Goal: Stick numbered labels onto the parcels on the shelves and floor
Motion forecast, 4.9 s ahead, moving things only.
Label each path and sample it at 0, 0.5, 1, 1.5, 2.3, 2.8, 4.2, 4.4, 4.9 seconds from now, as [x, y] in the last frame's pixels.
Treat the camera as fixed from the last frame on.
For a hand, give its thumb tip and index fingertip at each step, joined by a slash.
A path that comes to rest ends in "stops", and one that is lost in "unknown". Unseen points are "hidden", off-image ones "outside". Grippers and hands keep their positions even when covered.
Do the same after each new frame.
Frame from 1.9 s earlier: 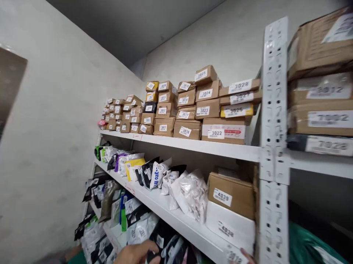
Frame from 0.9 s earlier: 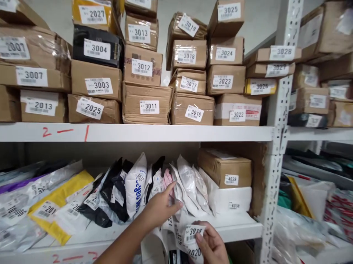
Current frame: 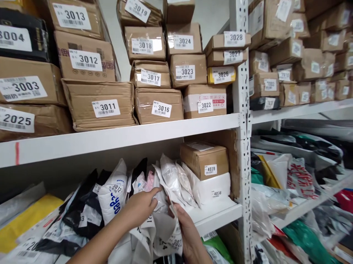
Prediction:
strip of numbered labels: [168, 236] [167, 229] [168, 233] [167, 233] [177, 252] [173, 227] [167, 218] [167, 219] [163, 212]
white plastic mailer 3020: [164, 187] [164, 187] [164, 187] [164, 187] [164, 187] [164, 187] [171, 181] [170, 181] [176, 188]
left hand: [155, 198]/[161, 190] [154, 200]/[156, 188] [152, 208]/[161, 196] [149, 210]/[161, 196] [159, 207]/[159, 205] [160, 203]/[161, 202] [163, 193]/[167, 170] [164, 192]/[164, 182] [165, 191]/[161, 195]
right hand: [172, 206]/[165, 198] [164, 203]/[160, 199] [161, 201]/[162, 208] [160, 206]/[164, 207] [180, 227]/[182, 227] [178, 204]/[173, 201] [171, 196]/[170, 186] [173, 197]/[172, 188] [171, 194]/[171, 205]

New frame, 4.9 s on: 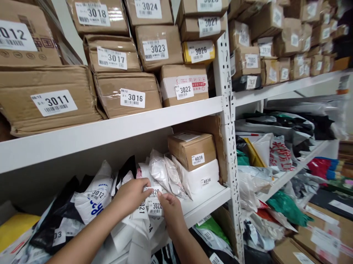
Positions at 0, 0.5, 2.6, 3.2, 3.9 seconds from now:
strip of numbered labels: [152, 211] [151, 232] [244, 252] [163, 231] [160, 230]
right hand: [158, 191]/[160, 202] [156, 204]/[148, 211] [226, 155]/[224, 156] [161, 188]/[161, 197] [161, 195]/[164, 208]

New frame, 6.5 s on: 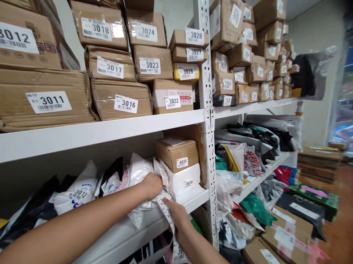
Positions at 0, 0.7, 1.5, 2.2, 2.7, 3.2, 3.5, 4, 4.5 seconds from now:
strip of numbered labels: [171, 224] [167, 224] [164, 222] [165, 221] [160, 217] [163, 214] [165, 214] [161, 206] [162, 209]
white plastic mailer 3022: [141, 183] [139, 191] stops
white plastic mailer 3024: [160, 175] [160, 175] [159, 174] [158, 173] hidden hidden hidden [154, 169] [158, 172]
left hand: [159, 187]/[159, 188] [153, 190]/[154, 192] [159, 186]/[156, 188] [162, 166]/[158, 171] [162, 177]/[159, 178] [160, 173]/[154, 175] [161, 167]/[159, 171] [155, 161]/[152, 167] [155, 167]/[159, 162]
right hand: [165, 196]/[163, 205] [167, 195]/[161, 194] [162, 188]/[159, 198] [165, 188]/[163, 197] [163, 187]/[160, 193] [163, 188]/[161, 193] [164, 183]/[166, 196] [162, 187]/[158, 194] [162, 190]/[157, 193]

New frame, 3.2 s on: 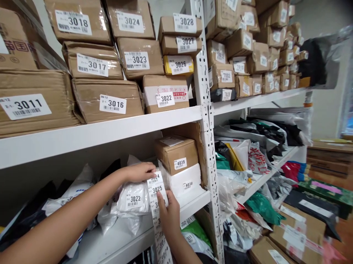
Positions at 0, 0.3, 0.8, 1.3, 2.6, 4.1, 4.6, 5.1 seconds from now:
strip of numbered labels: [160, 220] [162, 220] [158, 211] [159, 215] [165, 216] hidden hidden outside
left hand: [156, 176]/[151, 178] [158, 169]/[156, 173] [152, 163]/[149, 169] [152, 169]/[157, 164] [157, 189]/[155, 195] [153, 187]/[160, 185] [164, 209]/[169, 198] outside
right hand: [160, 192]/[159, 197] [161, 187]/[164, 200] [159, 190]/[155, 198] [159, 194]/[154, 197] [170, 193]/[165, 199] unknown

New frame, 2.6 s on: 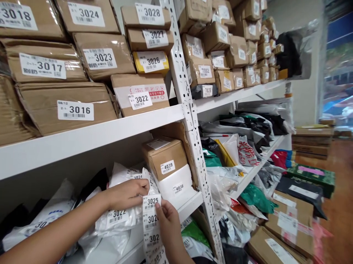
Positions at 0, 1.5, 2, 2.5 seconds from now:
strip of numbered labels: [153, 229] hidden hidden outside
left hand: [143, 198]/[141, 206] [140, 196]/[148, 193] [147, 223]/[155, 209] outside

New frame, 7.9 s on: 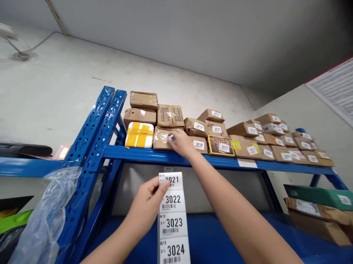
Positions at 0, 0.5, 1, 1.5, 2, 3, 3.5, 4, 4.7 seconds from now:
strip of numbered labels: [173, 220] [170, 202] [159, 191] [169, 192] [148, 195] [134, 202] [121, 200] [120, 196] [121, 194]
number label 3021: [171, 180] [167, 149] [153, 144] [171, 114] [171, 117] stops
number label 3022: hidden hidden hidden [167, 156] [156, 154] [140, 137] stops
number label 3023: hidden hidden hidden hidden hidden [140, 158] [132, 153] [127, 142] [144, 110]
left hand: [174, 182]/[175, 188] [167, 147]/[165, 156] [156, 151]/[153, 153] [168, 155]/[164, 156] [153, 151]/[154, 157] [142, 159]/[140, 162] [133, 152]/[135, 151] [130, 143]/[129, 148] [128, 146]/[122, 155]
right hand: [169, 139]/[170, 134] [171, 152]/[174, 149] [162, 123]/[164, 123] [175, 112]/[175, 113] [159, 127]/[160, 126] [143, 135]/[142, 133] [134, 147]/[135, 146] [130, 141]/[130, 142] [147, 114]/[147, 108]

